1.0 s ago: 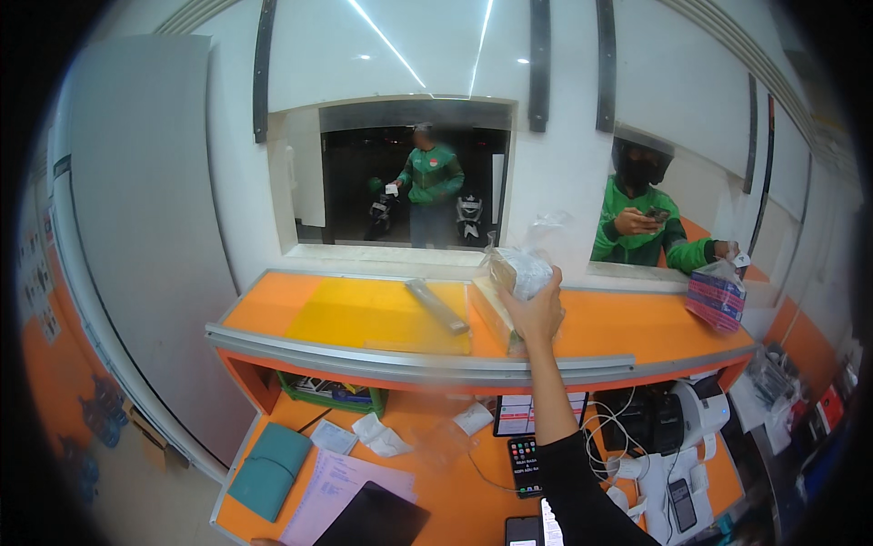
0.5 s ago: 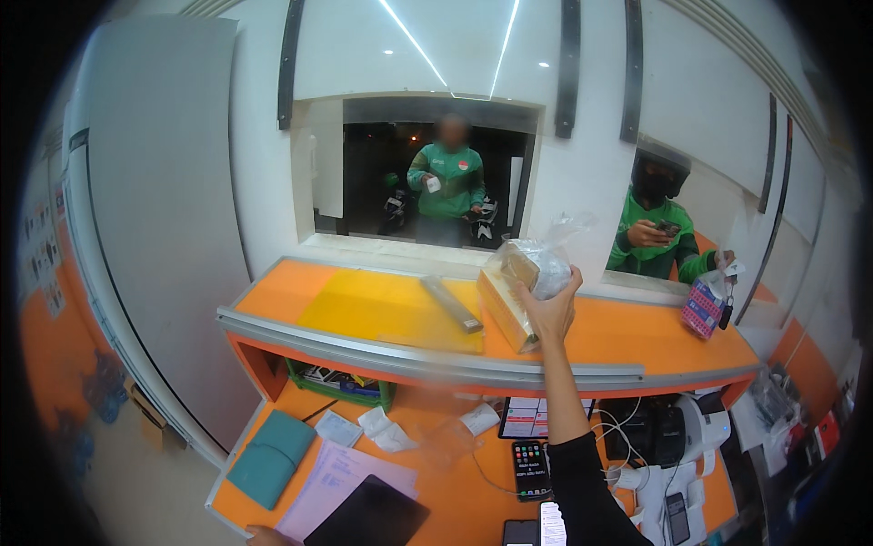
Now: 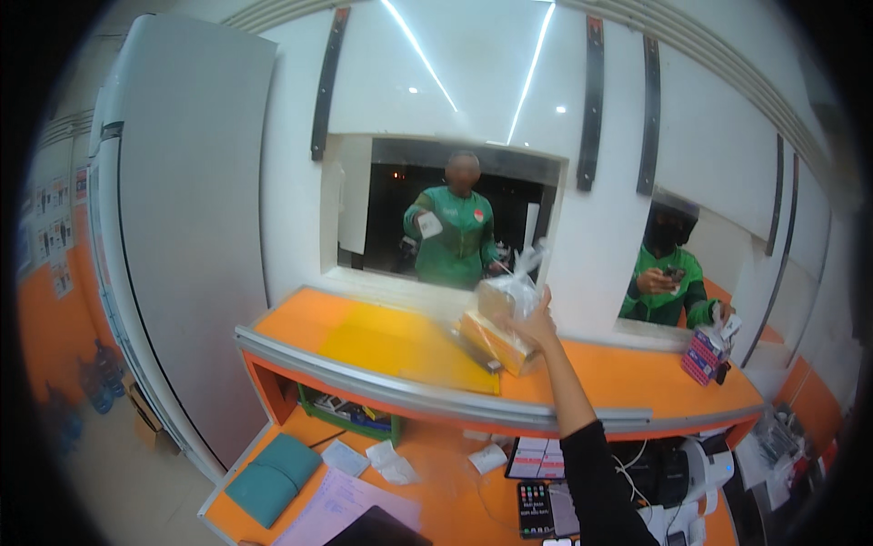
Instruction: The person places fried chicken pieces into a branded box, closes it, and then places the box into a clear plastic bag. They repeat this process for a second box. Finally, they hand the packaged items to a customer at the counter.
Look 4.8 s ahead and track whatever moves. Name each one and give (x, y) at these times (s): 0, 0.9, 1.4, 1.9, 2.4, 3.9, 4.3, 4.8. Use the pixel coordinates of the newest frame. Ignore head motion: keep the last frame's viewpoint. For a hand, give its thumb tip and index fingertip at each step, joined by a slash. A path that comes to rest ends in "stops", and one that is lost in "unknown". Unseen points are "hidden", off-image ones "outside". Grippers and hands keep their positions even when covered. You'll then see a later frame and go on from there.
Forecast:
white paper receipt: (428, 224) (428, 292) (525, 490) (543, 539) outside hidden hidden hidden
left hand: (247, 543)/(240, 545) outside (256, 545)/(234, 535) (251, 533)/(229, 526) outside unknown
right hand: (503, 312)/(547, 284) (444, 288)/(442, 264) (518, 525)/(513, 504) (531, 543)/(532, 533) outside/(651, 540) unknown

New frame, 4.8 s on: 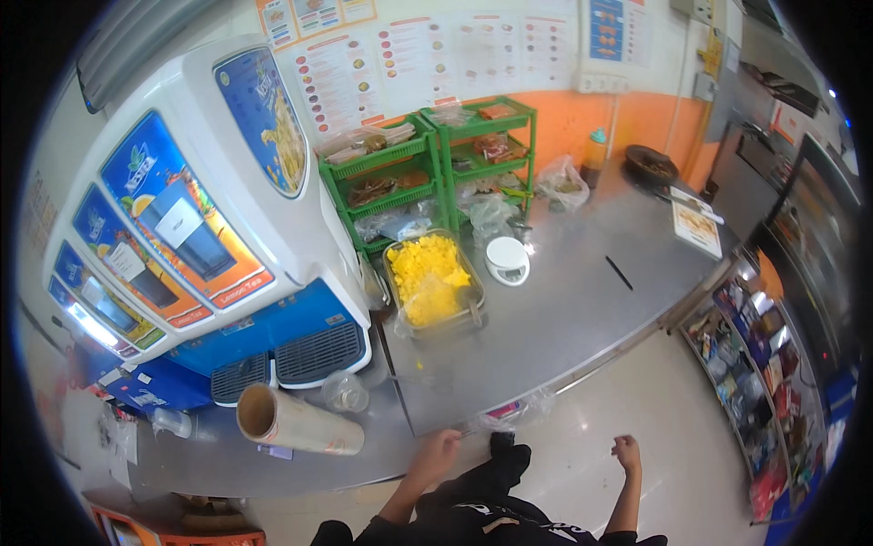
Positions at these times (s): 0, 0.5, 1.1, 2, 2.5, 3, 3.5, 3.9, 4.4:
small clear plastic bag: hidden hidden hidden hidden (478, 220) (564, 300) (731, 467) (746, 516) (792, 485)
left hand: (459, 444)/(458, 438) (468, 444)/(457, 449) (467, 437)/(458, 439) (472, 416)/(463, 415) (489, 352)/(480, 348) (579, 355)/(573, 344) (730, 468)/(735, 462) (742, 528)/(743, 522) (788, 494)/(788, 491)
right hand: (616, 439)/(615, 441) (550, 373)/(556, 390) (548, 378)/(556, 396) (548, 385)/(562, 393) (473, 244)/(474, 244) (580, 306)/(562, 301) (725, 474)/(728, 457) (746, 518)/(744, 507) (797, 485)/(790, 477)

